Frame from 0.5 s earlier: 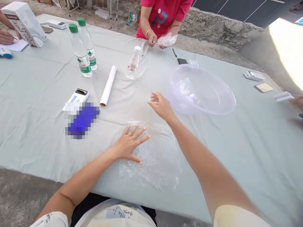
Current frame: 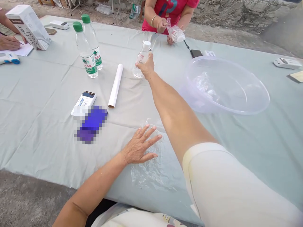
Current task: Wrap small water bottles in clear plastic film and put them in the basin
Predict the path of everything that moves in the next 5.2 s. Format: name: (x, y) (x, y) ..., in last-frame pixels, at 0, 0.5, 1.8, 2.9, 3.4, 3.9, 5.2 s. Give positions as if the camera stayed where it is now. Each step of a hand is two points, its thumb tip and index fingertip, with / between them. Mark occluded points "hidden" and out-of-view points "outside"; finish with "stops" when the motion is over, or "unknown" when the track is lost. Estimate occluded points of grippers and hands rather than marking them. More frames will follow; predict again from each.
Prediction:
small water bottle with red label: (142, 61) (171, 130) (139, 153) (136, 150) (144, 156) (166, 176) (189, 202)
clear plastic film sheet: (151, 158) (159, 164) (161, 165) (160, 175) (161, 177) (176, 182) (192, 199)
left hand: (157, 157)/(161, 136) (142, 137)/(142, 117) (127, 173)/(127, 174) (132, 169)/(124, 160) (137, 177)/(134, 169) outside outside/(191, 205)
right hand: (137, 61)/(141, 53) (178, 115)/(161, 119) (138, 135)/(134, 128) (153, 141)/(142, 139) (165, 150)/(156, 147) (205, 165)/(190, 159) (208, 181)/(200, 176)

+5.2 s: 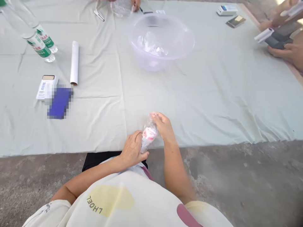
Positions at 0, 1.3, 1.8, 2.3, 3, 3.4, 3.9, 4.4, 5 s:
small water bottle with red label: (148, 136) (121, 103) (111, 50) (112, 45) stops
clear plastic film sheet: (149, 132) (121, 102) (111, 50) (112, 43) stops
clear plastic film sheet: hidden hidden hidden hidden hidden (156, 5) (133, 85) (123, 108) (126, 111)
left hand: (146, 152)/(145, 134) (108, 96)/(116, 97) (114, 99)/(121, 100) (115, 100)/(121, 100) (116, 100)/(121, 99) (116, 101)/(121, 100) (119, 96)/(112, 86) (124, 102)/(125, 102) (112, 108)/(111, 109)
right hand: (152, 114)/(150, 115) (118, 68)/(113, 66) (99, 4)/(105, 17) unknown

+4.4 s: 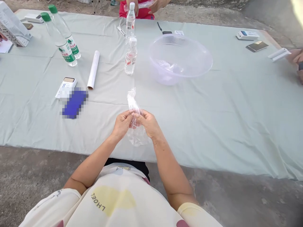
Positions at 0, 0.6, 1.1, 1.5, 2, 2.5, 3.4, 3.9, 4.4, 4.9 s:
clear plastic film sheet: (135, 118) (137, 120) (119, 113) (115, 112) (108, 116) (104, 117) (133, 119) (140, 120) (137, 116) (135, 116)
left hand: (136, 112)/(137, 112) (123, 116)/(122, 117) (114, 111)/(107, 100) (123, 131)/(122, 130) (111, 120)/(111, 122) (105, 118)/(103, 122) (125, 128)/(125, 115) (130, 125)/(123, 106) (131, 123)/(124, 103) (131, 123)/(125, 103)
right hand: (137, 112)/(135, 115) (151, 115)/(150, 117) (140, 116)/(139, 113) (136, 115)/(134, 111) (118, 122)/(116, 119) (116, 113)/(118, 115) (156, 111)/(151, 118) (168, 109)/(168, 110) (129, 117)/(131, 107) (179, 112)/(180, 108)

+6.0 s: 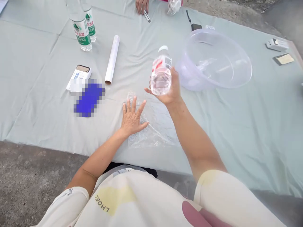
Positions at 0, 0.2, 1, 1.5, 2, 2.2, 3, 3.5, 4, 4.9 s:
small water bottle with red label: (161, 72) (168, 110) (151, 133) (142, 131) (139, 128) (139, 127) (142, 128) (158, 132) (180, 127) (202, 136)
clear plastic film sheet: (149, 123) (151, 122) (159, 125) (159, 125) (159, 125) (159, 126) (159, 134) (167, 132) (176, 127) (193, 129)
left hand: (147, 123)/(144, 101) (147, 125)/(143, 101) (128, 126)/(127, 125) (126, 130)/(126, 131) (138, 139)/(129, 133) (132, 139)/(127, 136) (128, 138)/(130, 140) (150, 146)/(153, 150) (180, 162)/(185, 153) (190, 146)/(181, 133)
right hand: (166, 67)/(150, 76) (176, 100)/(156, 106) (138, 119)/(143, 122) (138, 116)/(143, 121) (132, 110)/(132, 102) (136, 103)/(134, 102) (140, 103)/(135, 107) (163, 115)/(152, 113) (192, 118)/(183, 114) (201, 139)/(192, 133)

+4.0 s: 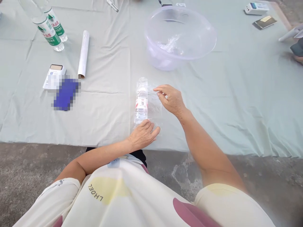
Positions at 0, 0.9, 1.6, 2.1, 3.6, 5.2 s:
small water bottle with red label: (142, 103) (163, 109) (136, 113) (134, 107) (126, 35) (126, 35)
clear plastic film sheet: (147, 106) (163, 106) (141, 109) (134, 106) (126, 32) (126, 32)
left hand: (155, 138)/(158, 129) (163, 122)/(155, 113) (127, 126)/(128, 110) (109, 98)/(119, 105) (141, 126)/(147, 121) (147, 148)/(153, 135)
right hand: (158, 95)/(150, 93) (170, 113)/(165, 111) (171, 100)/(164, 98) (155, 104)/(142, 90) (133, 74)/(137, 66) unknown

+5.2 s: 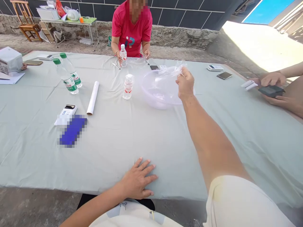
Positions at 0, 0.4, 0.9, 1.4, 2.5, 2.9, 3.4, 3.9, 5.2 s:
clear plastic film sheet: hidden (140, 129) (139, 138) (133, 138) (124, 147) (127, 147) (128, 148) (133, 148) (133, 150)
clear plastic film sheet: hidden (163, 135) (199, 84) hidden (165, 102) stops
left hand: (155, 196)/(159, 178) (133, 132)/(135, 124) (140, 136)/(137, 137) (135, 138)/(133, 135) (119, 134)/(118, 138) (125, 146)/(122, 150) (106, 143)/(105, 149) (125, 149)/(128, 139) (122, 165)/(120, 139)

